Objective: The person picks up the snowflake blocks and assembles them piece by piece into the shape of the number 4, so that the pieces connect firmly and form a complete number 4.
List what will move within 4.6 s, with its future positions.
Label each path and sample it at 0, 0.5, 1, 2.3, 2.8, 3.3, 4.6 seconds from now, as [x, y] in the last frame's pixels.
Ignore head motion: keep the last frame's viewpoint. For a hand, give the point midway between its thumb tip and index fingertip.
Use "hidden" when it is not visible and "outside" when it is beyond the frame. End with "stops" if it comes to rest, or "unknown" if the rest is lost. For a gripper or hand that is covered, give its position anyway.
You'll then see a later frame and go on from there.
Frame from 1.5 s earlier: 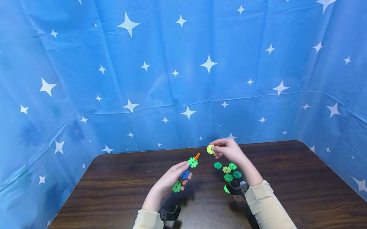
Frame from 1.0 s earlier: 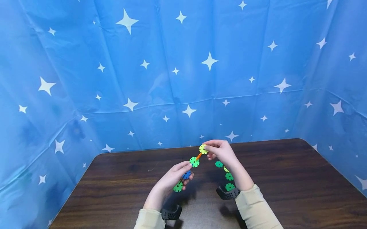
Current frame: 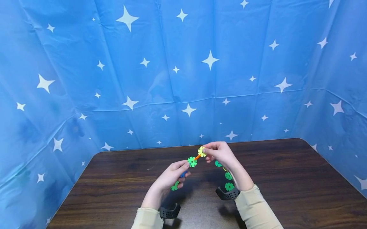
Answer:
multicolored snowflake block assembly: [184, 174] [185, 174] [183, 176] [179, 142] [177, 141] [180, 144] [180, 148]
yellow snowflake block: [202, 151] [201, 151] [204, 158] [198, 152] [188, 160] [183, 167] [182, 170]
left hand: [186, 163] [188, 162] [186, 161] [174, 140] [174, 134] [177, 138] [179, 140]
right hand: [197, 147] [196, 146] [198, 154] [194, 148] [185, 156] [182, 164] [220, 177]

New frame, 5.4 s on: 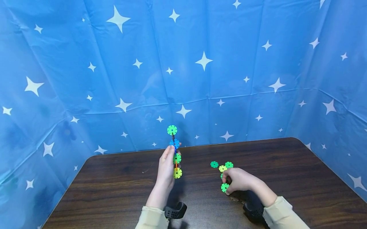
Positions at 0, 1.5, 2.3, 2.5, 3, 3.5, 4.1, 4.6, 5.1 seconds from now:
light green snowflake block: [225, 188] [187, 166] [185, 166] [184, 166] [183, 167] [180, 166] stops
right hand: [219, 183] [184, 159] [182, 159] [182, 159] [180, 160] [177, 160] stops

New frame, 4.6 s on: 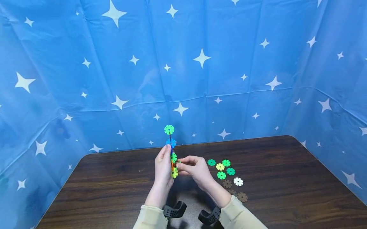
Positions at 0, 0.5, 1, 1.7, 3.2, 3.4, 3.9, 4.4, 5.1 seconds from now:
brown snowflake block: [242, 197] [242, 197] [242, 197] [242, 197] [242, 197] [241, 197] [236, 195] [196, 156] [180, 156]
right hand: [173, 159] [174, 158] [173, 160] [188, 153] [234, 190] [233, 190] [228, 186] [191, 152] [178, 150]

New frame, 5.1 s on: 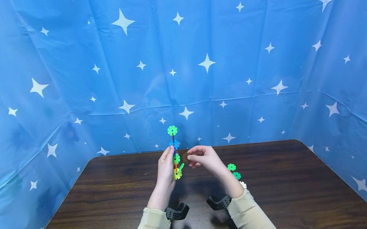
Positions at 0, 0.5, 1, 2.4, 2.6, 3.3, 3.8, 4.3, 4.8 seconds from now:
right hand: [183, 153] [182, 154] [182, 154] [181, 159] [181, 159] [204, 158] [225, 169] [233, 178] [232, 176]

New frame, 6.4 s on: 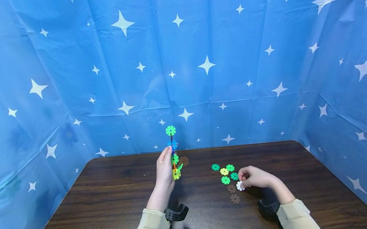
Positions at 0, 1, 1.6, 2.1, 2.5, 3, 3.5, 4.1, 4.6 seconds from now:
white snowflake block: [241, 186] [206, 158] [190, 155] [189, 156] [188, 157] [185, 157] stops
right hand: [233, 179] [199, 152] [187, 149] [186, 150] [185, 151] [183, 150] [178, 148] stops

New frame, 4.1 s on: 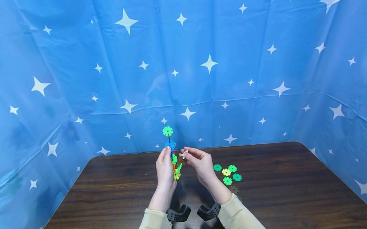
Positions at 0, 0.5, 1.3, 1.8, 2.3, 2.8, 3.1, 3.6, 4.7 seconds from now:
dark green snowflake block: [237, 177] [237, 177] [237, 177] [237, 177] [237, 177] [237, 177] [237, 178] [239, 177] [212, 149]
right hand: [181, 148] [182, 147] [213, 147] [225, 161] [230, 170] [228, 172] [228, 172] [229, 172] [205, 144]

